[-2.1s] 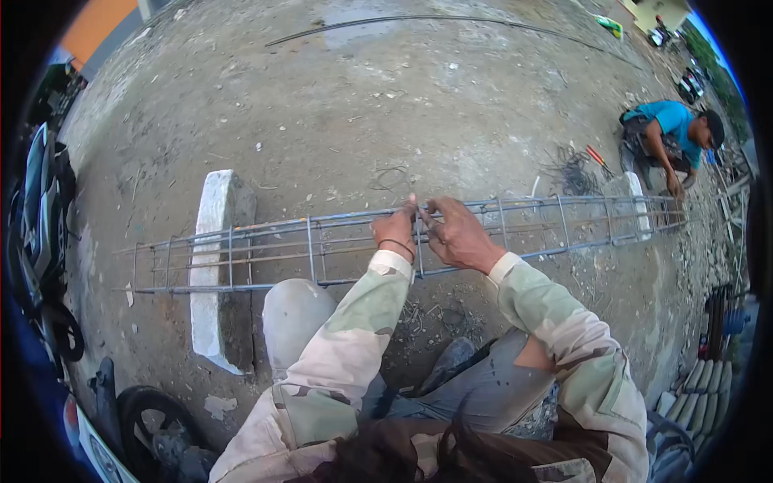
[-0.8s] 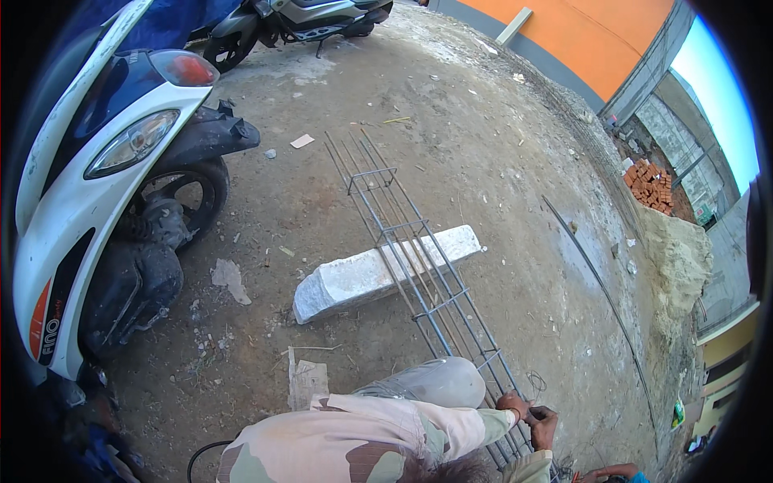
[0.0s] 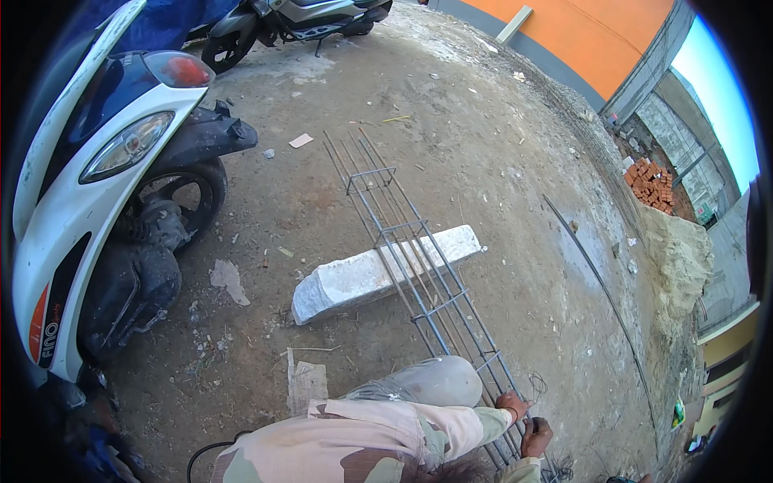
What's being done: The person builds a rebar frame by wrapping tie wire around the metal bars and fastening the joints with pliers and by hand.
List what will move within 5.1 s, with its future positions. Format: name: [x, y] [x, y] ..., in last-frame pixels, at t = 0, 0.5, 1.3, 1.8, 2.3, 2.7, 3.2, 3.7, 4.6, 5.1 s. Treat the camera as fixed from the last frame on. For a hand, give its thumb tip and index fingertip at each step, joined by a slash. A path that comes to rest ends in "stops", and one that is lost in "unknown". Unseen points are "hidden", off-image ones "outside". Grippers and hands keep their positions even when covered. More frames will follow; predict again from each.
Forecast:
long rebar cage: [493, 380] [494, 381] [494, 382] [491, 419] [490, 416] [493, 419] [493, 417] [495, 416] [496, 424] [495, 424]
small coil of tie wire: [535, 386] [537, 386] [539, 388] [531, 382] [529, 382] [522, 382] [519, 384] [523, 390] [521, 395] [513, 397]
left hand: [531, 403]/[513, 400] [532, 403]/[514, 400] [531, 403]/[514, 398] [513, 398]/[505, 394] [512, 396]/[504, 389] [509, 398]/[507, 394] [506, 405]/[505, 394] [522, 388]/[514, 386] [520, 393]/[517, 395] [510, 404]/[501, 395]
right hand: [527, 421]/[530, 421] [528, 420]/[529, 423] [528, 417]/[527, 421] [515, 417]/[520, 410] [515, 410]/[522, 409] [520, 404]/[520, 399] [522, 405]/[524, 402] [527, 400]/[530, 397] [528, 404]/[532, 393] [525, 403]/[530, 403]

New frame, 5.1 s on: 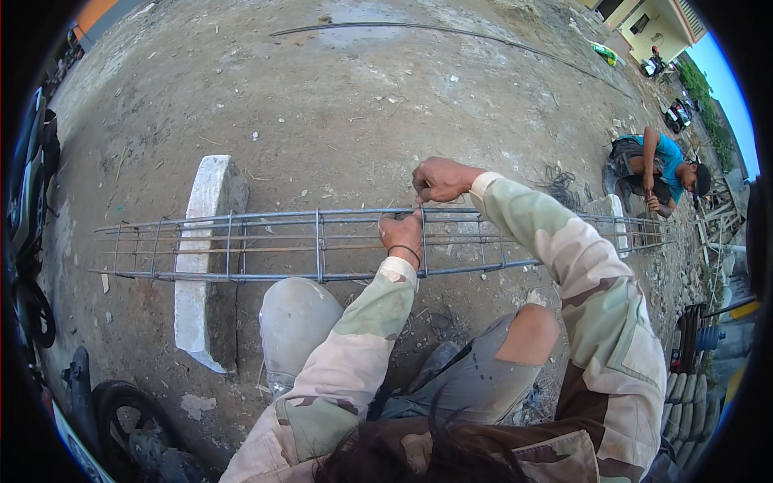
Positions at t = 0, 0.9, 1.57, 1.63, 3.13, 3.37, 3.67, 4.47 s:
long metal pliers: hidden [501, 343] [501, 343] [501, 343] [455, 168] [450, 165] [445, 163] [445, 176]
small coil of tie wire: [407, 208] [435, 197] [431, 197] [432, 197] [444, 207] [444, 207] [444, 207] [418, 188]
left hand: [414, 214]/[400, 214] [413, 209]/[405, 204] [408, 215]/[404, 204] [409, 215]/[405, 204] [425, 227]/[413, 218] stops
right hand: [423, 201]/[430, 193] [557, 239]/[556, 250] [496, 367]/[506, 369] [499, 368]/[508, 369] [474, 151]/[450, 135] [469, 139]/[441, 128] [460, 134]/[432, 133] [457, 164]/[466, 137]

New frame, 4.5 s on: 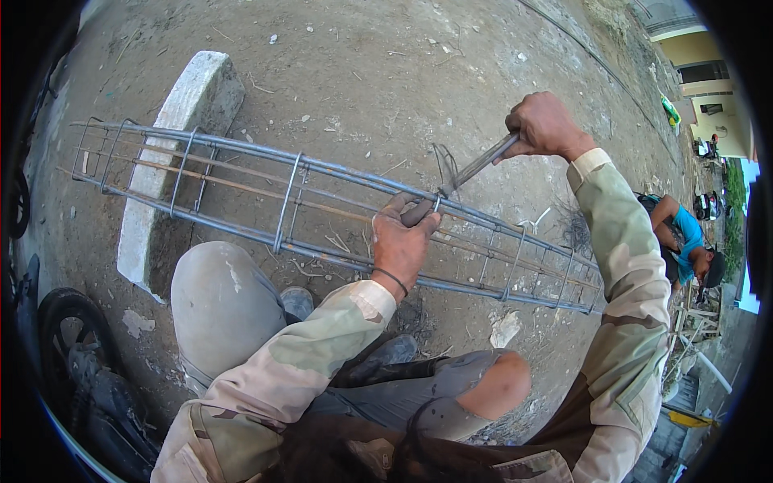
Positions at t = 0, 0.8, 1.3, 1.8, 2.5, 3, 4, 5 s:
long metal pliers: [481, 162] [485, 161] [497, 156] [424, 141] [421, 127] [473, 105] [516, 181] [494, 165]
small coil of tie wire: [443, 165] [437, 156] [433, 151] [446, 150] stops
left hand: [436, 218]/[428, 200] [443, 214]/[427, 204] [452, 216]/[433, 198] [452, 212]/[441, 188] [449, 206]/[440, 186] [457, 209]/[449, 187] [445, 206]/[439, 177] [448, 209]/[447, 183]
right hand: [502, 156]/[525, 129] [526, 167]/[541, 142] [554, 128]/[549, 111] [525, 159]/[531, 157] [425, 151]/[432, 143] [489, 134]/[494, 125] [528, 173]/[524, 139] [523, 141]/[530, 135]

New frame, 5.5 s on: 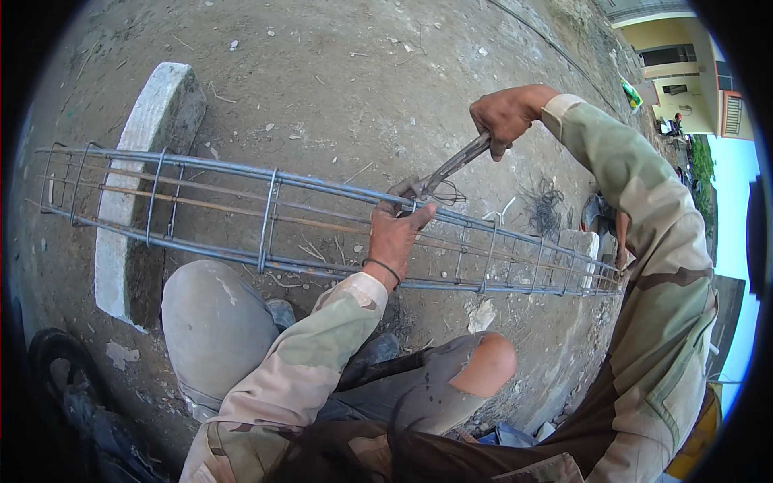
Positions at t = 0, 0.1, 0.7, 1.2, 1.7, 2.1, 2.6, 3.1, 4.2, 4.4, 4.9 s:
long metal pliers: [461, 158] [462, 155] [424, 161] [431, 153] [437, 152] [392, 137] [416, 143] [423, 138] [350, 133] [404, 155] [426, 188]
small coil of tie wire: [446, 193] [452, 198] [447, 199] [445, 203] [418, 168] [396, 163] [414, 160] [444, 186] [435, 189] [426, 211] [410, 162]
left hand: [436, 207]/[419, 181] [438, 208]/[424, 183] [442, 211]/[423, 183] [440, 206]/[415, 190] [442, 216]/[417, 191] [440, 218]/[417, 190] [444, 213]/[417, 192] [447, 207]/[413, 190] [394, 182]/[412, 195] [388, 183]/[411, 193] [381, 181]/[394, 184]
right hand: [502, 158]/[509, 144] [512, 161]/[519, 148] [513, 136]/[495, 118] [503, 136]/[497, 112] [515, 146]/[514, 126] [508, 135]/[481, 105] [503, 138]/[496, 110] [506, 132]/[502, 111] [488, 119]/[458, 89] [511, 149]/[516, 128] [527, 166]/[514, 138]

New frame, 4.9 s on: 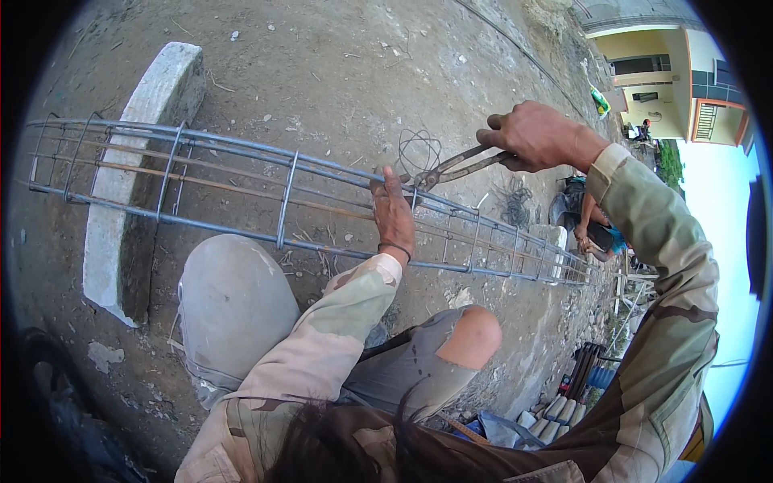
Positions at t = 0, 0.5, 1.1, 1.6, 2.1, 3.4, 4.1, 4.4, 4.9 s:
long rebar cage: [418, 229] [416, 227] [413, 227] [413, 227] [414, 228] [421, 229] [409, 227] [413, 228] [435, 246]
long metal pliers: [469, 161] [478, 172] [465, 163] [468, 173] [467, 169] [472, 178] [488, 175] [533, 227] [526, 306]
small coil of tie wire: [418, 152] [447, 205] [420, 147] [432, 169] [417, 199] [417, 211] [414, 237] stops
left hand: [387, 169]/[390, 175] [389, 168]/[376, 174] [377, 169]/[380, 172] [380, 170]/[393, 177] [380, 169]/[402, 171] [380, 171]/[403, 174] [395, 187]/[384, 187] [407, 198]/[407, 170] [411, 241]/[417, 218]
right hand: [511, 159]/[501, 137] [496, 167]/[520, 176] [497, 153]/[504, 148] [502, 187]/[504, 169] [496, 170]/[499, 162] [493, 191]/[517, 188] [494, 180]/[503, 193] [528, 227]/[511, 235] [521, 315]/[508, 321]

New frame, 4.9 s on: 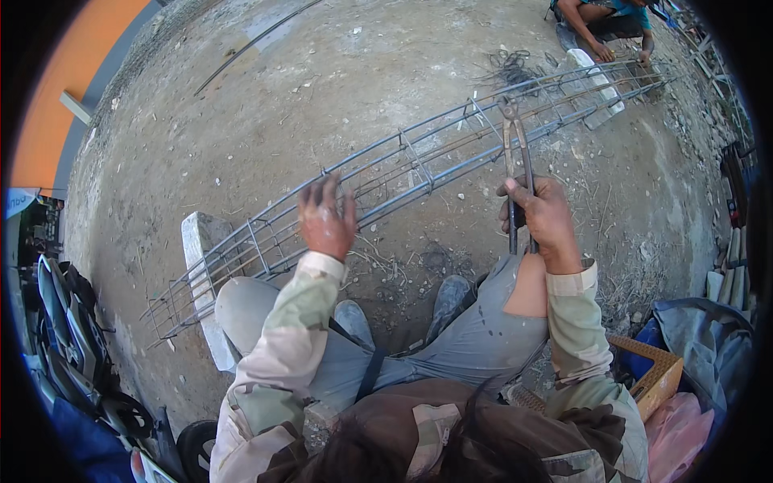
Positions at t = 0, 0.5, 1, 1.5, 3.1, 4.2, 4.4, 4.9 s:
long rebar cage: [366, 193] [401, 143] stops
long metal pliers: [517, 163] [514, 167] hidden hidden [557, 271] stops
small coil of tie wire: [366, 252] [387, 240] [390, 251] [413, 200] [509, 213] [499, 191] stops
left hand: [358, 203]/[347, 185] [393, 220]/[391, 202] [394, 251]/[393, 240] [406, 184]/[411, 181] [498, 182]/[502, 188] [480, 140]/[484, 141] stops
right hand: [507, 179]/[505, 196] [511, 194]/[511, 210] [531, 263]/[537, 269] [533, 192]/[533, 181] [505, 199]/[511, 204] [511, 152]/[511, 150] [499, 147]/[499, 137] [495, 145]/[496, 136]

